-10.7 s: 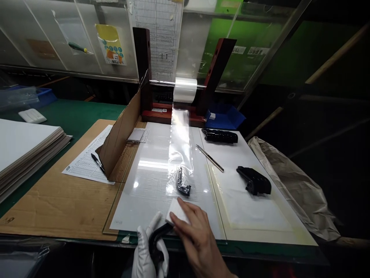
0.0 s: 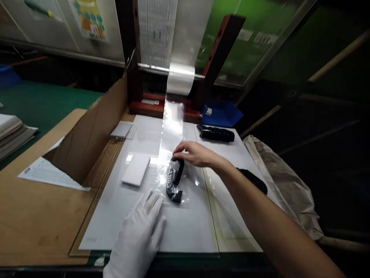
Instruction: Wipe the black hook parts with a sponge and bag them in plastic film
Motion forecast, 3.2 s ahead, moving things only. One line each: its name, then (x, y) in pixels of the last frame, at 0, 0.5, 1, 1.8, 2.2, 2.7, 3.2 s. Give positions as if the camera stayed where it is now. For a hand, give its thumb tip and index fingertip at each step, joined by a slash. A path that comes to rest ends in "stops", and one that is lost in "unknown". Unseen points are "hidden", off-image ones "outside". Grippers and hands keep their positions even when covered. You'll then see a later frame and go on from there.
black hook part: (180, 167) (180, 190) stops
clear plastic film strip: (172, 151) (172, 151) (181, 183) (173, 182) (171, 182) (171, 181) (178, 190)
slim metal knife: (205, 157) (205, 157) (205, 157) (194, 152) (173, 148) (189, 154) (212, 161)
left hand: (163, 214)/(165, 194) (161, 203)/(161, 197) (159, 231)/(157, 243) (175, 171)/(173, 149) (165, 162)/(166, 140) (166, 162)/(167, 142) (176, 165)/(174, 164)
right hand: (174, 154)/(174, 157) (190, 178)/(188, 176) (194, 243)/(193, 249) (198, 153)/(195, 152) (176, 148)/(175, 147) (190, 155)/(190, 151) (193, 173)/(193, 162)

